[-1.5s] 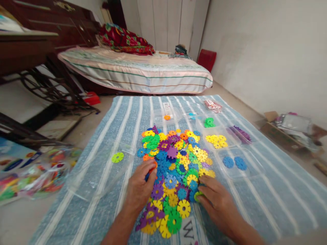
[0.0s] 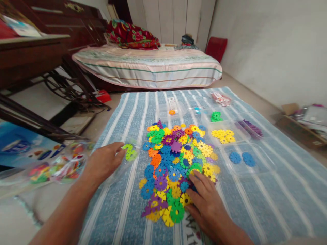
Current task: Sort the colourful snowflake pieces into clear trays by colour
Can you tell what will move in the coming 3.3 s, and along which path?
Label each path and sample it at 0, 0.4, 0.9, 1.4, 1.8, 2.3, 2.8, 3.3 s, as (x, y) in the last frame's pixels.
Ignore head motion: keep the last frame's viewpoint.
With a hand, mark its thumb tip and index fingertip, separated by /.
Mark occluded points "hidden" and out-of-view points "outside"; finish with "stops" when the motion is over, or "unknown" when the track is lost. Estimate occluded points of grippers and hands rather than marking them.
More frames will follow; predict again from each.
purple toothed piece: hidden hidden (186, 189) (186, 189) (186, 189) (189, 187) (192, 185) (190, 170)
purple triangular piece: (154, 205) (154, 205) (154, 205) (161, 208) hidden hidden hidden hidden
left hand: (124, 150)/(123, 147) (142, 192)/(144, 180) (155, 215)/(152, 193) (161, 216)/(157, 193) (164, 211)/(162, 191) (168, 205)/(170, 186) (177, 188)/(181, 173) (190, 177)/(188, 168)
right hand: (190, 201)/(186, 194) (199, 182)/(197, 185) (198, 177)/(195, 173) (183, 188)/(181, 192) (221, 148)/(219, 144) (193, 188)/(187, 181) (194, 177)/(193, 177) (194, 165)/(198, 167)

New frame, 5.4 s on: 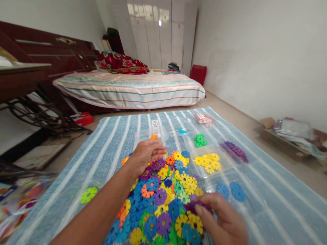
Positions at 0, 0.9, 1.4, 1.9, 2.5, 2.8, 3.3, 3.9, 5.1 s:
purple triangular piece: hidden outside outside (205, 171) hidden hidden hidden hidden hidden
purple snowflake piece: (164, 223) (164, 223) (164, 223) (164, 223) (164, 223) (166, 234) (234, 154) hidden hidden
dark blue snowflake piece: hidden hidden (112, 238) (113, 235) (113, 235) (112, 236) (113, 231) (112, 234) hidden
left hand: (164, 144)/(162, 145) (124, 220)/(126, 211) (120, 228)/(124, 221) (120, 226)/(123, 220) (121, 226)/(124, 219) (121, 226)/(124, 219) (122, 223)/(124, 216) (121, 226)/(124, 220) (145, 192)/(133, 184)
right hand: (205, 199)/(203, 201) (194, 209)/(191, 206) outside (216, 178)/(219, 173) (190, 207)/(188, 199) (168, 233)/(165, 232) (236, 150)/(238, 154) (175, 226)/(171, 223) (176, 235)/(181, 209)

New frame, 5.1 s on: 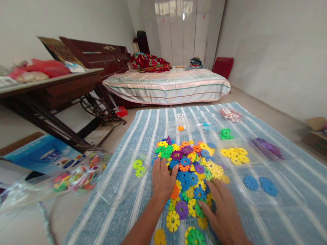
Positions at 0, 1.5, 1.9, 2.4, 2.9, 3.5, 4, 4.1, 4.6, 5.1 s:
green snowflake piece: hidden hidden hidden hidden (201, 189) (201, 189) (206, 190) (207, 190) (224, 131) (221, 136)
left hand: (176, 166)/(166, 159) (191, 213)/(189, 191) (178, 183)/(177, 171) (175, 175)/(174, 168) (175, 176)/(175, 170) stops
right hand: (202, 201)/(206, 183) (205, 176)/(202, 169) (201, 186)/(198, 178) (193, 188)/(191, 179) (196, 188)/(194, 185) (250, 176)/(252, 177) (209, 196)/(206, 187) (209, 197)/(206, 191) (228, 135)/(229, 136) (200, 190)/(196, 182)

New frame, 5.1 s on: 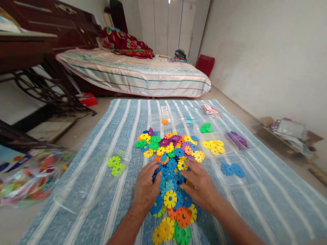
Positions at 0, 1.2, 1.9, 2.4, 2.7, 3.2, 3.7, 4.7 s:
blue snowflake piece: hidden (189, 199) (200, 185) (229, 171) (229, 171) hidden hidden hidden
green snowflake piece: hidden hidden (188, 197) (188, 197) (188, 197) (188, 197) (188, 197) (209, 128)
right hand: (184, 183)/(180, 176) (192, 198)/(191, 192) (201, 192)/(202, 197) (200, 194)/(198, 188) (176, 209)/(175, 201) (190, 201)/(186, 202) (201, 191)/(201, 184) (209, 132)/(209, 132)

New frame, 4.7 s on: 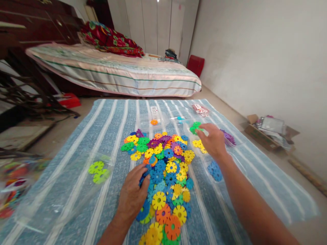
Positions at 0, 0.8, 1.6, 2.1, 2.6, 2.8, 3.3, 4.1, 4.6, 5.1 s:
small yellow snowflake piece: (177, 190) (177, 190) (177, 190) (178, 192) (200, 153) hidden hidden hidden hidden hidden
large orange snowflake piece: (173, 227) (173, 227) (173, 227) (173, 227) (173, 227) (173, 227) (173, 227) (171, 232) (164, 177) (159, 152)
right hand: (197, 133)/(197, 133) (190, 196)/(185, 196) (185, 186)/(181, 183) (182, 193)/(178, 194) (199, 159)/(197, 156) (168, 205)/(166, 195) (169, 200)/(163, 200) outside/(170, 221) (164, 171)/(167, 175) (161, 161)/(160, 163)

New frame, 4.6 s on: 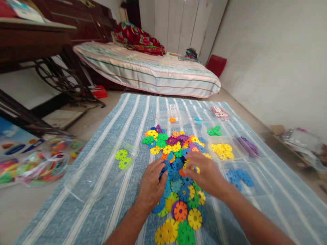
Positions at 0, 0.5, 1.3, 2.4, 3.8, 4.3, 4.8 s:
large orange snowflake piece: (183, 172) (179, 148) (175, 121) stops
large orange snowflake piece: (180, 211) (180, 211) (182, 209) hidden (175, 126) stops
large yellow snowflake piece: (170, 231) (170, 231) (170, 231) (170, 231) (170, 231) (170, 231) (170, 223)
right hand: (184, 167)/(187, 172) (182, 156)/(181, 158) (183, 205)/(185, 208) (166, 244)/(169, 227) (175, 222)/(170, 221) (194, 197)/(193, 190) (173, 233)/(168, 225)

